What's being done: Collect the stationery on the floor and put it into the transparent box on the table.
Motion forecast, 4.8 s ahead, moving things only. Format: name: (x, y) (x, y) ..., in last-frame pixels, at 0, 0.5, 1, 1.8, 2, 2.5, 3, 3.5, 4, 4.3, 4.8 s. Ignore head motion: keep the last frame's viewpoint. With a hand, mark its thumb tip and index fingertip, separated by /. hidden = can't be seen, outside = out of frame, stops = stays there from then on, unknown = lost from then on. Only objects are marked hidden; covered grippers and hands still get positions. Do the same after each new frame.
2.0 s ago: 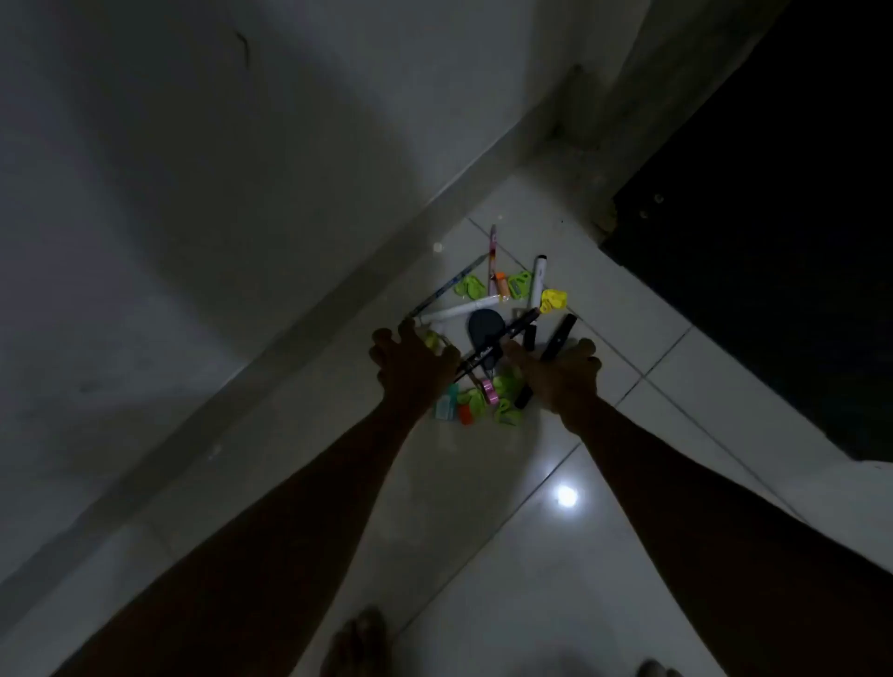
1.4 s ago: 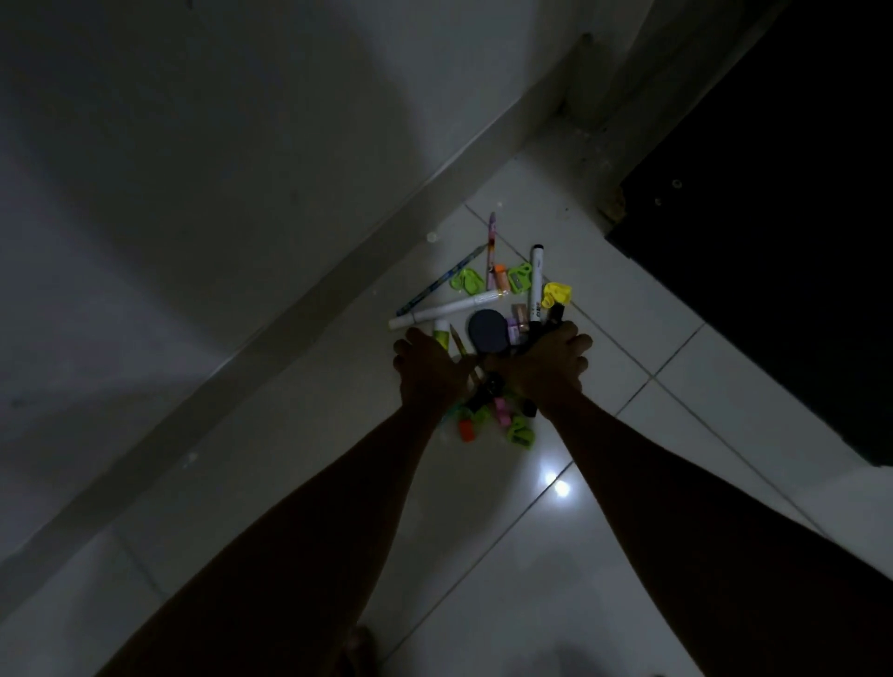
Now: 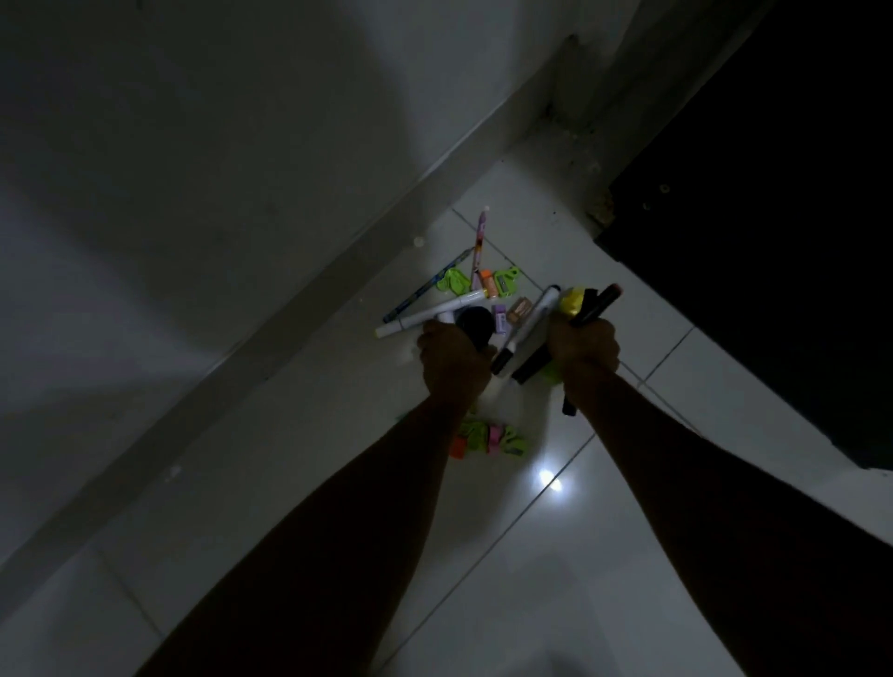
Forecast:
bunch of black and white markers with sharpeners: (572, 339) (569, 325) (576, 375) (602, 374) (601, 384) (601, 409) (571, 450) hidden hidden hidden hidden
bunch of black correction tape, pencil and pink sharpener: (473, 329) (474, 338) (481, 359) (486, 415) (506, 437) (495, 423) (482, 414) hidden hidden hidden hidden
left hand: (493, 344)/(440, 323) (478, 361)/(457, 349) (500, 390)/(479, 380) (508, 432)/(479, 402) (514, 447)/(491, 403) (494, 440)/(483, 398) (518, 448)/(512, 436) unknown
right hand: (555, 309)/(574, 327) (520, 307)/(604, 296) (538, 361)/(602, 339) (560, 343)/(608, 322) (570, 360)/(613, 344) (576, 377)/(608, 379) (540, 408)/(557, 421) unknown

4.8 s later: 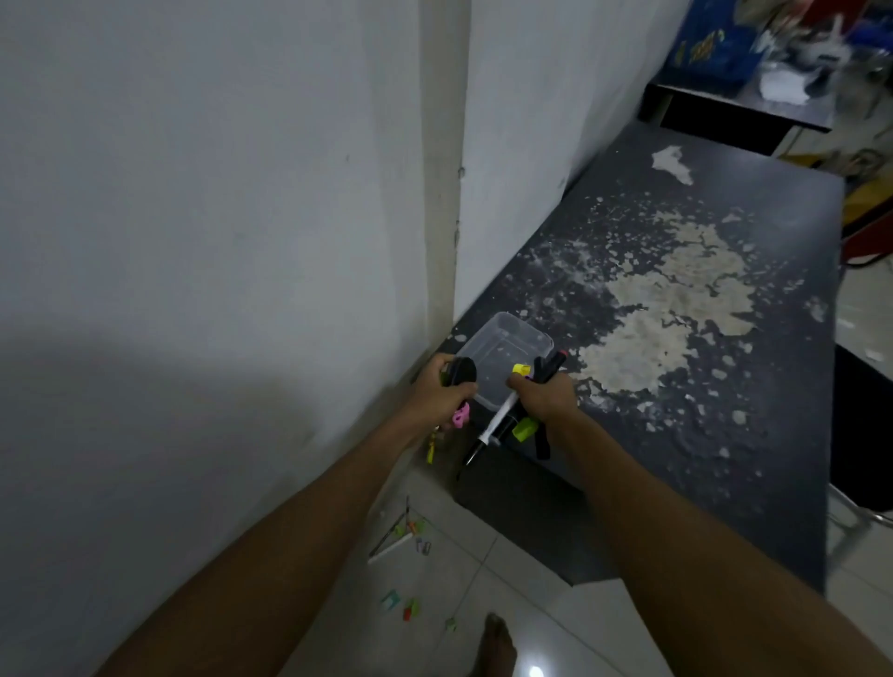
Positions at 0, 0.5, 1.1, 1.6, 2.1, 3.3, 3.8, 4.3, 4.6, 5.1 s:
bunch of black and white markers with sharpeners: (522, 405) (516, 361) (509, 363) (503, 358) (502, 360) (506, 359) (506, 359) hidden hidden hidden
bunch of black correction tape, pencil and pink sharpener: (459, 385) (481, 331) (492, 330) (484, 345) (485, 341) (478, 352) (478, 352) hidden hidden hidden
left hand: (472, 382)/(463, 366) (493, 338)/(487, 314) (506, 333)/(500, 317) (483, 355)/(497, 327) (479, 349)/(493, 319) (376, 436)/(370, 421) (345, 544)/(336, 520) (377, 594)/(362, 572) (384, 606)/(370, 586) (420, 612)/(403, 585)
right hand: (508, 378)/(519, 384) (509, 333)/(525, 341) (515, 331)/(525, 338) (516, 325)/(528, 338) (514, 352)/(512, 354) (426, 407)/(424, 399) (412, 508)/(411, 485) (439, 566)/(444, 530) (437, 600)/(440, 563) (433, 646)/(440, 609)

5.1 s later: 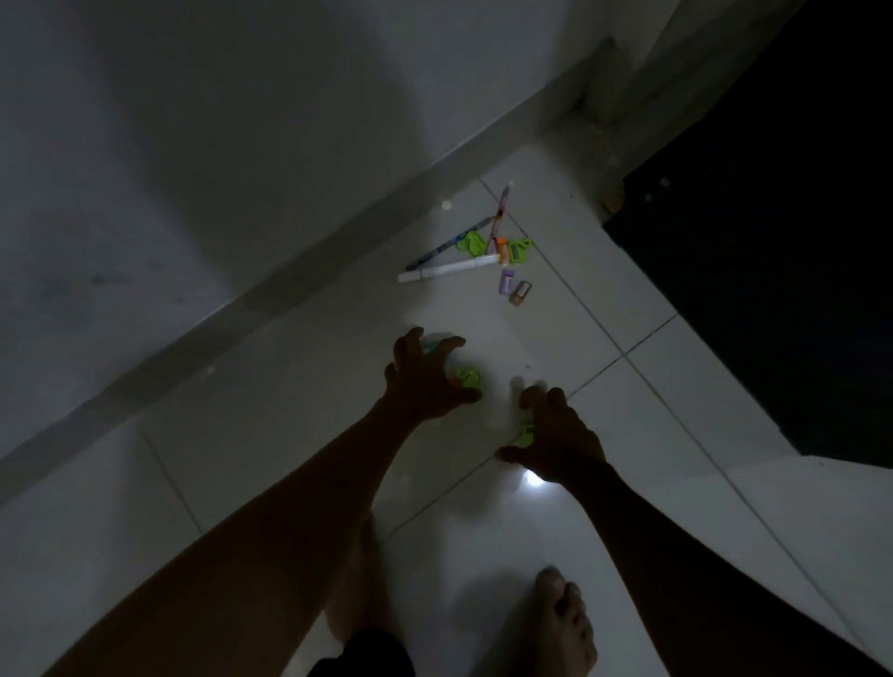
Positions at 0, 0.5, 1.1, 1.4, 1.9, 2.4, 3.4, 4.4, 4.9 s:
bunch of white marker, blue pencil and teal eraser: (449, 265) (449, 265) (449, 265) (454, 262) (465, 273) (463, 292) (463, 296) (483, 323) (466, 339)
bunch of green and orange sharpeners and small erasers: (512, 254) (512, 254) (506, 250) (502, 245) (507, 271) (514, 295) (530, 306) (535, 305) (526, 312)
left hand: (484, 392)/(460, 336) (491, 395)/(473, 352) (481, 370)/(465, 328) (431, 278)/(438, 246) (481, 283)/(463, 251) (471, 307)/(466, 277) (459, 309)/(463, 283) (503, 330)/(493, 303) (475, 355)/(466, 323)
right hand: (494, 456)/(523, 399) (515, 372)/(528, 354) (464, 283)/(496, 223) (463, 292)/(472, 216) (478, 306)/(488, 241) (490, 260)/(505, 237) (565, 252)/(558, 238) (532, 300)/(529, 288) (514, 334)/(520, 301)

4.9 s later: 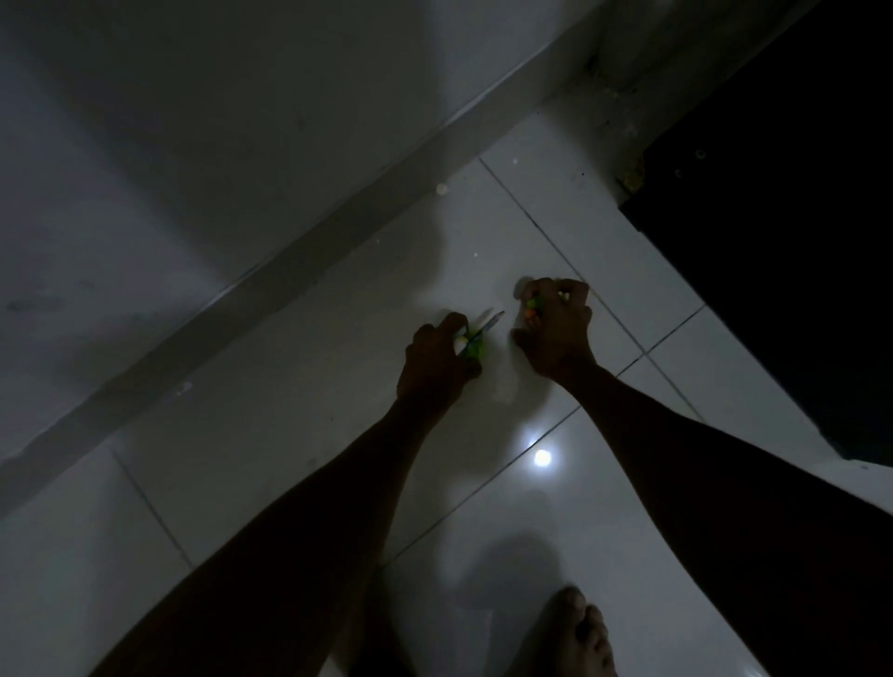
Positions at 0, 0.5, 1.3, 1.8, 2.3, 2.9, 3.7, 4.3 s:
bunch of white marker, blue pencil and teal eraser: (467, 341) (387, 340) (403, 296) hidden hidden hidden hidden hidden
bunch of green and orange sharpeners and small erasers: (533, 309) (555, 306) (647, 288) hidden hidden hidden hidden hidden
left hand: (478, 361)/(467, 324) (418, 351)/(386, 326) (458, 347)/(416, 313) unknown
right hand: (521, 335)/(527, 298) (541, 328)/(553, 307) (608, 310)/(670, 291) unknown

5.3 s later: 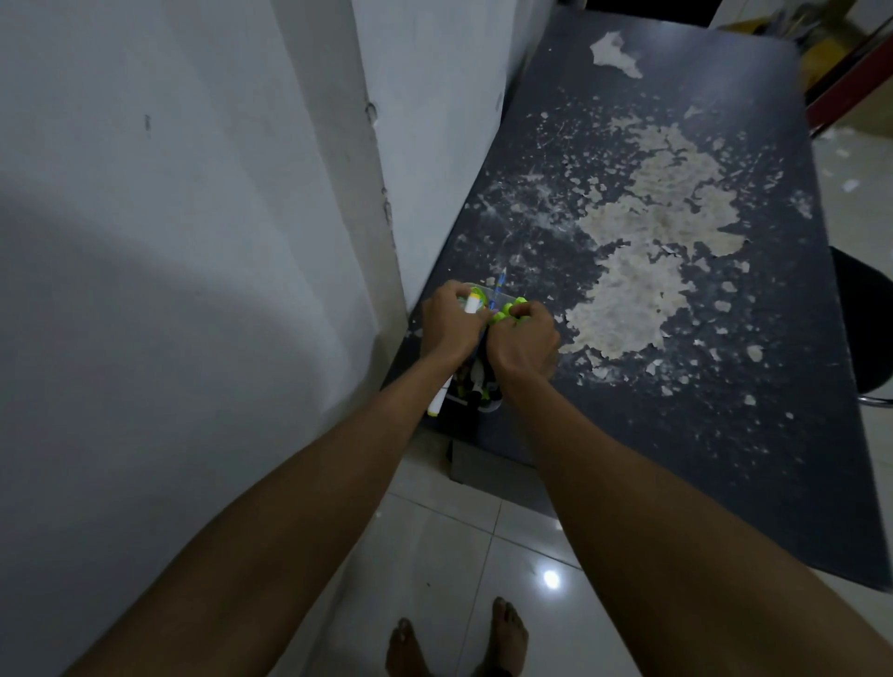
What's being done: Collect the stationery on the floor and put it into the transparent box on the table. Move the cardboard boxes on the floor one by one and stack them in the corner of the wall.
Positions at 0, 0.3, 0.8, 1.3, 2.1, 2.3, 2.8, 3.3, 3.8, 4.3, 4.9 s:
bunch of white marker, blue pencil and teal eraser: (460, 335) (465, 342) (464, 306) (463, 313) (475, 314) (488, 325) (472, 337) (472, 337) (472, 337) hidden hidden
left hand: (491, 311)/(473, 297) (501, 298)/(484, 312) (492, 281)/(475, 282) (479, 317)/(466, 327) (477, 343)/(471, 307) (487, 336)/(471, 304) (479, 358)/(462, 331) (507, 501)/(497, 467) outside outside outside
right hand: (511, 320)/(507, 314) (515, 317)/(511, 316) (523, 320)/(519, 317) (521, 321)/(521, 322) (524, 328)/(528, 336) (526, 331)/(529, 338) (527, 343)/(534, 349) (601, 477)/(613, 465) outside outside unknown

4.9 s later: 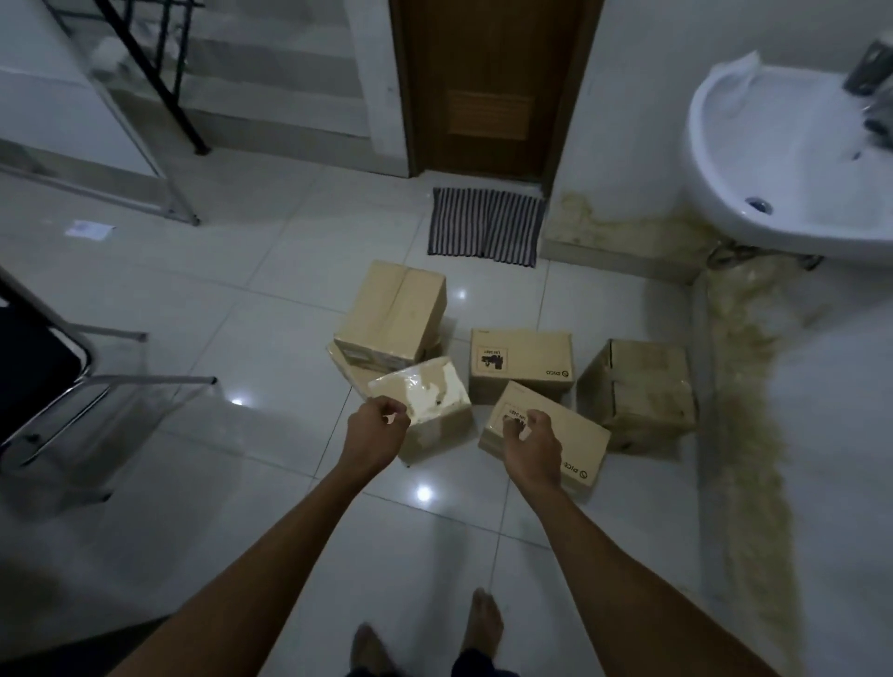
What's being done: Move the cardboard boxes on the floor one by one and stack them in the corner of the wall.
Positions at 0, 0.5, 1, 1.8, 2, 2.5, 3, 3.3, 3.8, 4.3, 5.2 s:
taped cardboard box with torn white patch: (423, 406) (423, 406) (423, 406) (424, 426) (422, 443) (421, 443) (431, 394) (457, 358) (514, 413) (566, 603) outside
left hand: (401, 411)/(402, 409) (389, 388)/(386, 382) (379, 369)/(366, 368) (375, 374)/(383, 396) (374, 387)/(387, 416) (382, 392)/(386, 416) (398, 336)/(405, 359) (413, 291)/(421, 310) (497, 327)/(501, 328) (592, 516)/(584, 527) outside
right hand: (511, 418)/(528, 410) (496, 394)/(514, 391) (457, 357)/(473, 353) (458, 363)/(467, 375) (462, 390)/(461, 406) (475, 402)/(464, 422) (494, 381)/(485, 386) (527, 365)/(523, 367) (609, 487)/(628, 484) outside outside

